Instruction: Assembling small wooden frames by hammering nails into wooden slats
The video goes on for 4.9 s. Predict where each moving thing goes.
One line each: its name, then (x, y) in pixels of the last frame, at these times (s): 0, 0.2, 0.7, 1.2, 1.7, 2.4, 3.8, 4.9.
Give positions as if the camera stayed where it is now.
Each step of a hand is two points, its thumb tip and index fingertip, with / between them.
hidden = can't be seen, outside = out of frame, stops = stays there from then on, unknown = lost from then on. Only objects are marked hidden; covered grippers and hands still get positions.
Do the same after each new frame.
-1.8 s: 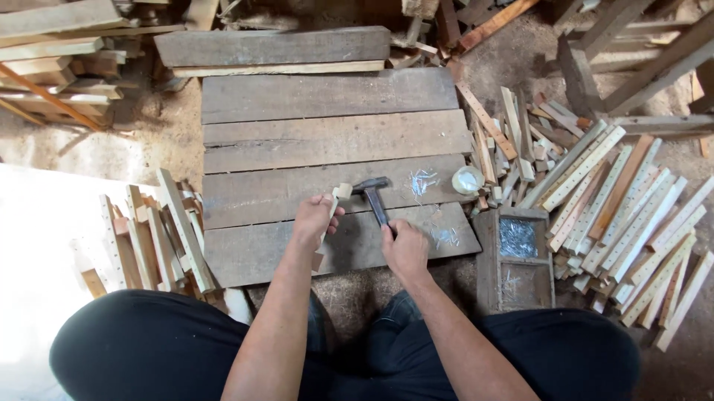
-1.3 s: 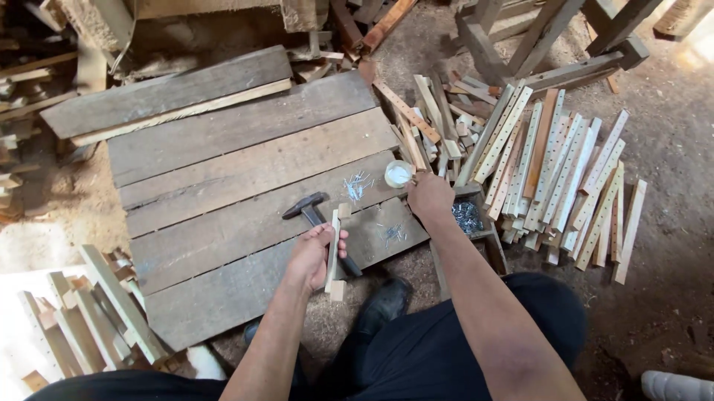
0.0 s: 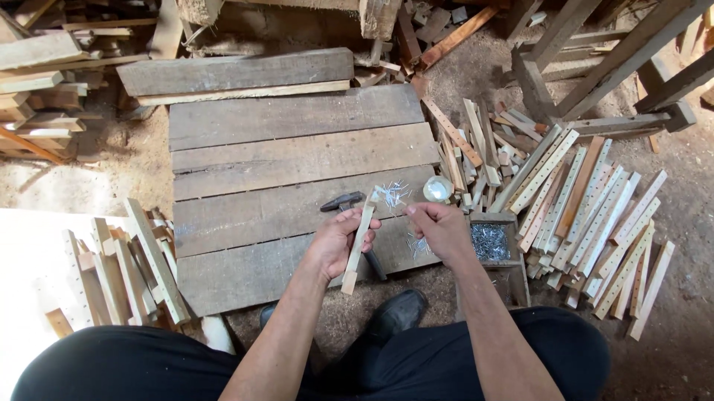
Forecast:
short wooden slat with end blocks: (358, 245) (359, 245) (361, 239) (331, 216) (334, 216) (360, 235) (307, 216) (305, 242)
thin glue applicator stick: (399, 202) (399, 204) (390, 219) (358, 263) (360, 257) (452, 199) hidden hidden
left hand: (363, 216)/(370, 209) (363, 216)/(370, 209) (363, 214)/(371, 208) (326, 196)/(333, 186) (330, 196)/(337, 186) (360, 210)/(365, 211) (304, 220)/(305, 217) (551, 223)/(542, 217)
right hand: (411, 209)/(408, 210) (411, 213)/(408, 213) (406, 226)/(402, 230) (375, 267)/(377, 273) (380, 260)/(376, 265) (457, 210)/(454, 211) (344, 232)/(342, 235) (527, 238)/(525, 241)

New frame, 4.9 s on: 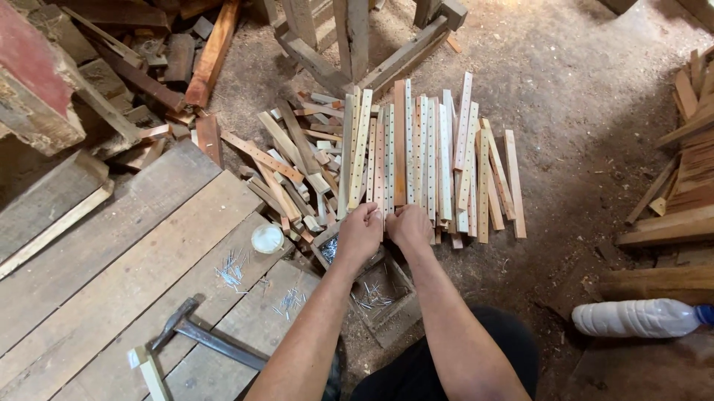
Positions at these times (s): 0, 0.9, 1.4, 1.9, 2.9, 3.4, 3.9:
short wooden slat with end blocks: (153, 382) (153, 382) (153, 382) (153, 382) (141, 368) (142, 386) (165, 366)
long pale wooden slat with holes: (380, 156) (366, 174) (262, 202) (80, 381) (113, 388) (179, 360) (153, 382)
left hand: (381, 214)/(377, 206) (366, 225)/(365, 217) (272, 226)/(275, 215) (90, 373)/(101, 361) (97, 382)/(111, 363) (138, 346)/(172, 336) (132, 360)/(152, 353)
right hand: (388, 222)/(390, 222) (375, 218)/(381, 230) (271, 292)/(288, 282) outside/(194, 396) (127, 378)/(141, 377) (119, 383)/outside (137, 374)/(150, 367)

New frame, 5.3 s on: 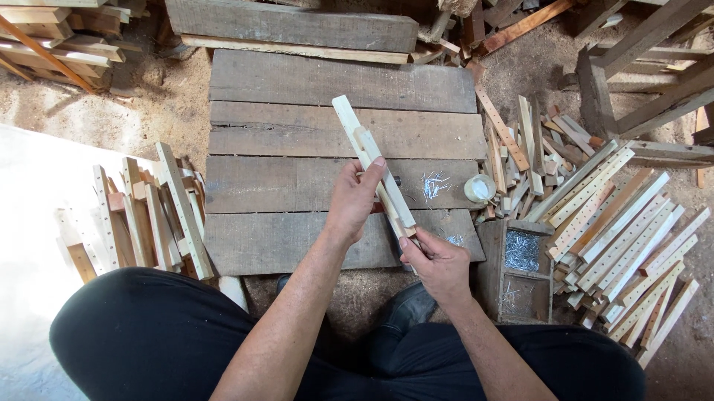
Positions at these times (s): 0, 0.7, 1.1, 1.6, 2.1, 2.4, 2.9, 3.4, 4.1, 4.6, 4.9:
short wooden slat with end blocks: (385, 180) (382, 176) (382, 175) (384, 176) (386, 179) (397, 190) (390, 199) (391, 201) (390, 194) (335, 206) (350, 202)
long pale wooden slat with holes: (378, 185) (377, 181) (377, 181) (384, 173) (386, 172) (399, 190) (390, 200) (392, 203) (373, 201) (341, 197) (356, 205)
left hand: (384, 161)/(379, 168) (381, 154)/(379, 162) (379, 153)/(377, 163) (381, 156)/(384, 158) (379, 158)/(384, 156) (397, 172)/(401, 167) (372, 162)/(384, 153) (398, 176)/(392, 171) (361, 171)/(391, 168) (350, 186)/(343, 183) (368, 195)/(355, 192)
right hand: (404, 242)/(412, 223) (406, 235)/(407, 223) (407, 235)/(409, 223) (404, 236)/(414, 218) (400, 244)/(420, 210) (408, 223)/(397, 228) (398, 236)/(392, 243) (397, 236)/(393, 246) (392, 201)/(371, 213) (381, 222)/(394, 215) (393, 210)/(404, 209)

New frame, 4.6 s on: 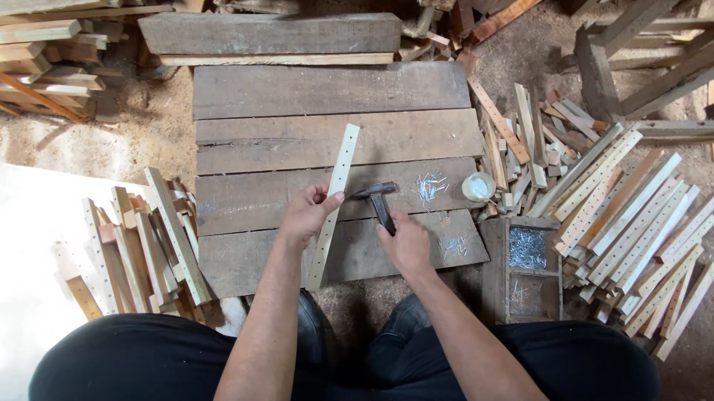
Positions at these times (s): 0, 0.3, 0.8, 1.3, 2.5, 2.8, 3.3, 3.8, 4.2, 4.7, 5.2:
dark metal hammer: (382, 211) (393, 211) (400, 194) (400, 194) (400, 194) (400, 194) (409, 210) (420, 198) (399, 173) (376, 189) (376, 188)
short wooden slat with end blocks: (328, 216) (343, 210) hidden hidden hidden hidden hidden hidden hidden hidden hidden
long pale wooden slat with holes: (334, 206) (348, 214) (344, 212) (344, 205) stops
small steel nail: hidden hidden hidden hidden (377, 194) (368, 195) (348, 183) (352, 182) hidden hidden hidden
left hand: (341, 194)/(335, 191) (360, 203)/(347, 200) (355, 206)/(348, 206) (352, 188)/(337, 175) (373, 198)/(375, 188) (367, 194)/(368, 195) (351, 182)/(352, 180) (348, 185)/(351, 182) stops
right hand: (376, 229)/(389, 220) (387, 216)/(399, 214) (359, 194)/(362, 194) (397, 188)/(397, 188) (382, 193)/(382, 186) (371, 193)/(369, 191) (383, 225)/(397, 226) (395, 212)/(399, 212) (389, 211)/(386, 188) (380, 216)/(379, 192) (379, 209)/(380, 185)

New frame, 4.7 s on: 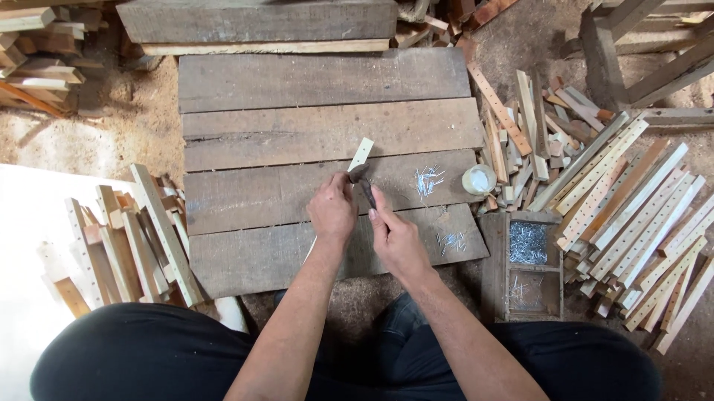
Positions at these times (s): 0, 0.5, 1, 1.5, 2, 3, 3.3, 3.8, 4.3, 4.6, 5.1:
dark metal hammer: (368, 194) (369, 191) (377, 193) (371, 200) (366, 192) (397, 220) stops
long pale wooden slat with holes: (336, 204) (336, 204) (335, 203) (334, 204) (335, 206) (306, 191) (308, 192) (314, 236) stops
small steel nail: hidden hidden hidden hidden hidden hidden hidden (422, 201) (380, 206) (362, 207) (341, 197)
left hand: (348, 185)/(350, 182) (346, 186)/(349, 178) (346, 186)/(347, 183) (343, 186)/(345, 183) (340, 187)/(341, 186) (299, 194)/(288, 197) (349, 213)/(355, 199) (350, 208)/(338, 199) (355, 206)/(354, 200) (362, 208)/(364, 209) (340, 197)/(344, 198)
right hand: (376, 215)/(375, 190) (375, 208)/(376, 182) (378, 212)/(376, 196) (363, 214)/(365, 212) (364, 205)/(369, 210) (372, 217)/(369, 202) (373, 212)/(374, 197) (420, 209)/(423, 205) (387, 202)/(385, 194) (368, 204)/(368, 200) (368, 203)/(367, 199)

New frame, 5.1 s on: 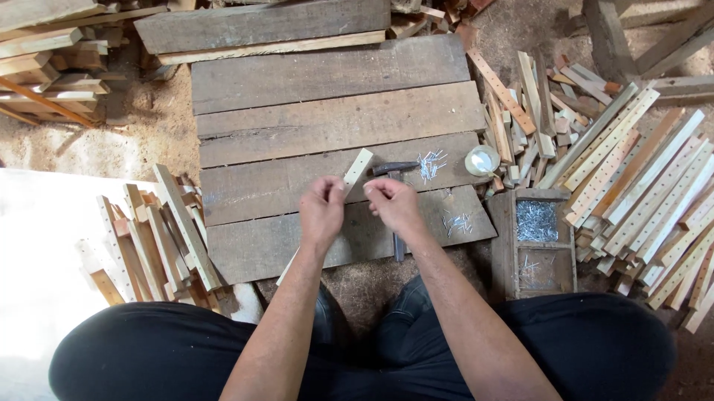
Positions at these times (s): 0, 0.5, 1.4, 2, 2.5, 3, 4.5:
dark metal hammer: (396, 205) (398, 195) (366, 199) (364, 202) (359, 204) (365, 202) (411, 184)
long pale wooden slat with holes: (322, 217) (324, 219) (323, 217) (323, 220) (321, 221) (322, 221) (340, 212)
left hand: (341, 184)/(345, 185) (338, 190)/(341, 189) (341, 193)/(344, 186) (341, 193)/(346, 191) (341, 194)/(342, 194) (342, 191)/(343, 183) (337, 176)/(360, 176)
right hand: (369, 189)/(368, 186) (390, 206)/(389, 217) (371, 219)/(372, 195) (374, 224)/(372, 199) (369, 226)/(366, 201) (373, 222)/(373, 195) (407, 200)/(418, 178)

